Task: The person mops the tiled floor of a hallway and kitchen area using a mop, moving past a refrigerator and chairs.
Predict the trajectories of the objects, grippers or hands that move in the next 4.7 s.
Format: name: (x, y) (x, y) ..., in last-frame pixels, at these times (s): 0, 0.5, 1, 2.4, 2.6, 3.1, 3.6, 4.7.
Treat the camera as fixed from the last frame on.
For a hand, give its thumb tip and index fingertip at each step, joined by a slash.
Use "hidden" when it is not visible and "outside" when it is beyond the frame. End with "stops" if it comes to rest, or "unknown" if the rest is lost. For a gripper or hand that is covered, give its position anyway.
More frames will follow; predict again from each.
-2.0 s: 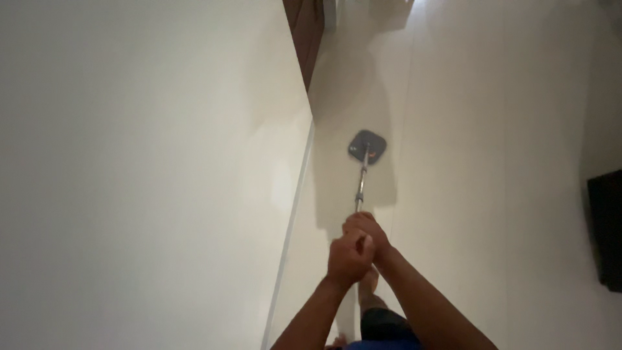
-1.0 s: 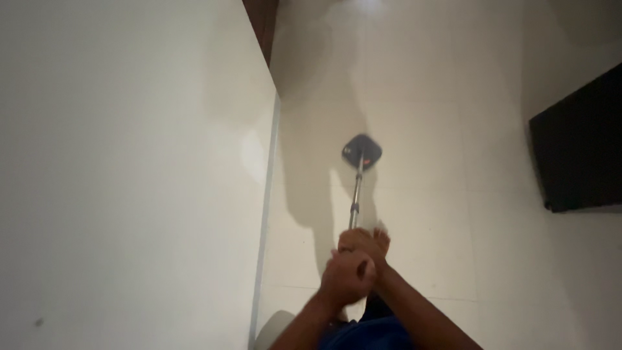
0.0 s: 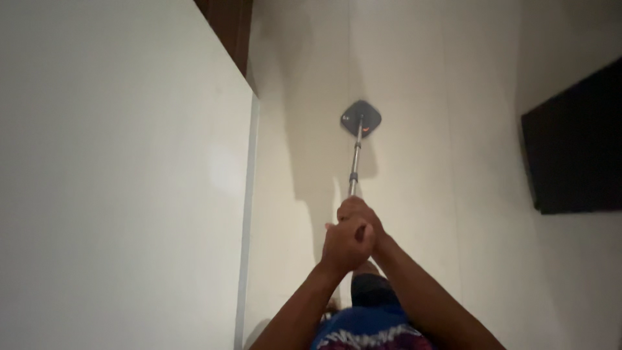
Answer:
grey flat spin mop with metal pole: (356, 163) (354, 181) (354, 170) (372, 147) (368, 153) (382, 137) (397, 126) (400, 163)
left hand: (369, 228)/(366, 232) (359, 245)/(355, 247) (364, 233)/(361, 233) (377, 201)/(372, 204) (374, 204)/(372, 203) (374, 197)/(370, 203) (400, 176)/(397, 178) (400, 221)/(396, 222)
right hand: (329, 226)/(345, 225) (325, 243)/(337, 243) (329, 222)/(340, 225) (346, 200)/(351, 201) (339, 201)/(342, 203) (352, 196)/(357, 199) (370, 174)/(376, 177) (370, 209)/(378, 211)

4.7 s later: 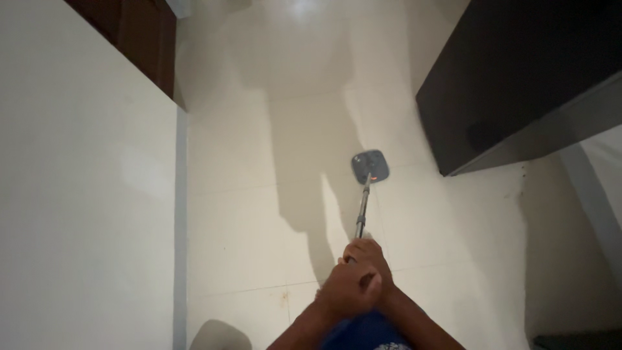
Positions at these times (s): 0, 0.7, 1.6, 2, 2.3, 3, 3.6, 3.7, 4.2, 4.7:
grey flat spin mop with metal pole: (363, 208) (374, 156) (331, 208) (290, 264) (291, 268) (232, 326) (181, 342) (182, 347) (170, 347) (166, 341)
left hand: (377, 278)/(373, 277) (374, 221)/(369, 223) (351, 270)/(345, 266) (310, 316)/(306, 316) (317, 324)/(316, 320) outside/(297, 347) outside outside outside outside
right hand: (341, 260)/(350, 260) (347, 208)/(352, 205) (326, 264)/(324, 247) (289, 319)/(287, 297) (304, 289)/(298, 270) (267, 345)/(247, 311) (203, 346)/(203, 338) (200, 346)/(200, 340) (204, 318)/(201, 333) (208, 314)/(191, 328)

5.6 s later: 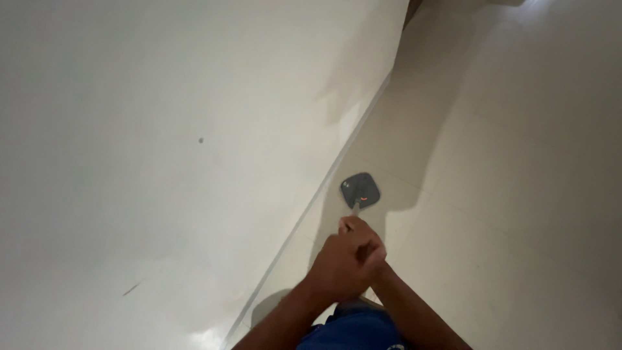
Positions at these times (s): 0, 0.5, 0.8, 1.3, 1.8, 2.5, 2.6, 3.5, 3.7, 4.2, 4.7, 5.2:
grey flat spin mop with metal pole: (357, 206) (364, 221) (378, 234) (383, 246) (386, 246) (399, 257) (403, 267) (382, 275) (381, 288) outside outside outside
left hand: (379, 254)/(377, 251) (349, 260)/(346, 263) (378, 288)/(374, 291) (385, 331)/(383, 326) (386, 302)/(387, 284) (423, 295)/(413, 288) (423, 305)/(412, 297) (406, 320)/(396, 315) (405, 333)/(394, 322) outside/(373, 346) outside outside
right hand: (348, 225)/(346, 234) (343, 233)/(344, 233) (347, 269)/(350, 269) (345, 304)/(347, 301) (370, 273)/(372, 263) (386, 270)/(383, 260) (384, 278)/(381, 267) (376, 293)/(370, 279) (370, 298)/(364, 286) (371, 334)/(361, 327) outside outside

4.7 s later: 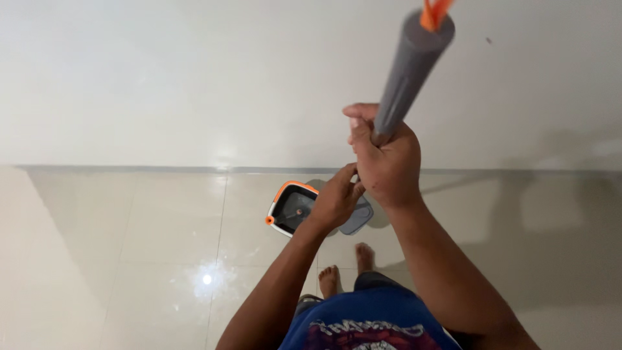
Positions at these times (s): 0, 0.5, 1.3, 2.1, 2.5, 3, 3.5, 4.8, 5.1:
grey flat spin mop with metal pole: (362, 178) (258, 176) (239, 203) (234, 209) (226, 210) (241, 216) (244, 213) (252, 225) (250, 222)
left hand: (367, 184)/(363, 168) (272, 222)/(265, 201) (251, 227)/(250, 221) (248, 223)/(236, 212) (248, 220)/(244, 216) (259, 227)/(257, 220) (261, 228)/(259, 223) (267, 235)/(265, 234) (264, 238)/(260, 238)
right hand: (354, 120)/(347, 114) (204, 178)/(197, 170) (201, 214)/(197, 209) (200, 220)/(204, 217) (188, 224)/(198, 225) (204, 226)/(215, 229) (190, 222)/(208, 228) (213, 236)/(227, 241) (201, 235)/(215, 242)

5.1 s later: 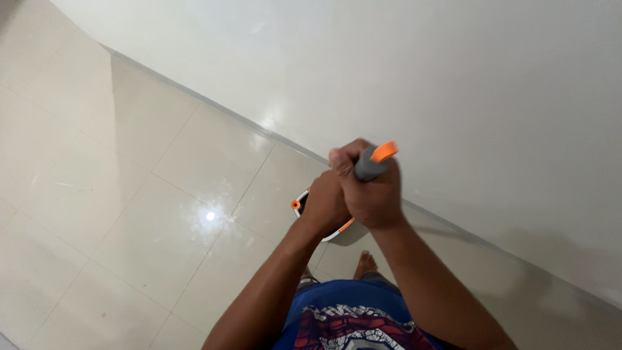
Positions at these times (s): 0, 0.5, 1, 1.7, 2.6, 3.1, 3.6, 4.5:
grey flat spin mop with metal pole: (366, 169) (361, 177) (354, 181) (356, 181) (359, 169) (365, 165) (390, 154) (380, 161)
left hand: (362, 191)/(356, 189) (360, 194)/(354, 190) (357, 192)/(353, 188) (357, 190)/(354, 189) (362, 186)/(356, 183) (364, 181)/(360, 178) (382, 173)/(377, 171) (375, 177)/(370, 175)
right hand: (333, 156)/(337, 170) (331, 166)/(335, 177) (328, 171)/(334, 181) (329, 172)/(333, 182) (329, 159)/(334, 172) (334, 153)/(338, 166) (355, 142)/(359, 156) (346, 145)/(349, 157)

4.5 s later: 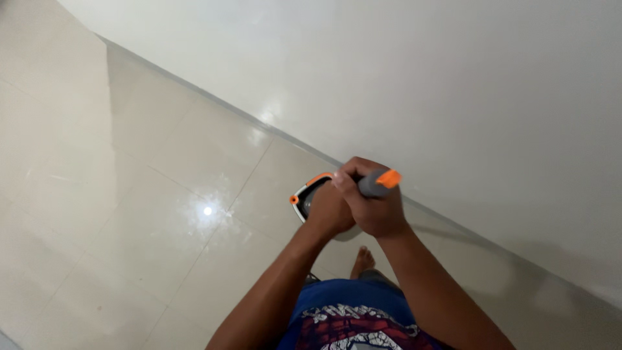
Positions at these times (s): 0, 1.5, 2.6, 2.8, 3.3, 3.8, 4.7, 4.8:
grey flat spin mop with metal pole: (370, 186) (387, 168) (361, 169) (349, 163) (348, 174) (349, 177) (349, 190) (344, 193)
left hand: (363, 198)/(358, 195) (380, 188)/(375, 174) (359, 199)/(350, 188) (358, 186)/(354, 178) (354, 188)/(351, 179) (356, 194)/(349, 188) (356, 208)/(350, 199) (353, 211)/(348, 202)
right hand: (337, 176)/(339, 188) (353, 167)/(363, 189) (321, 166)/(336, 187) (314, 158)/(333, 185) (315, 167)/(331, 192) (314, 171)/(332, 199) (313, 193)/(332, 220) (313, 195)/(331, 219)

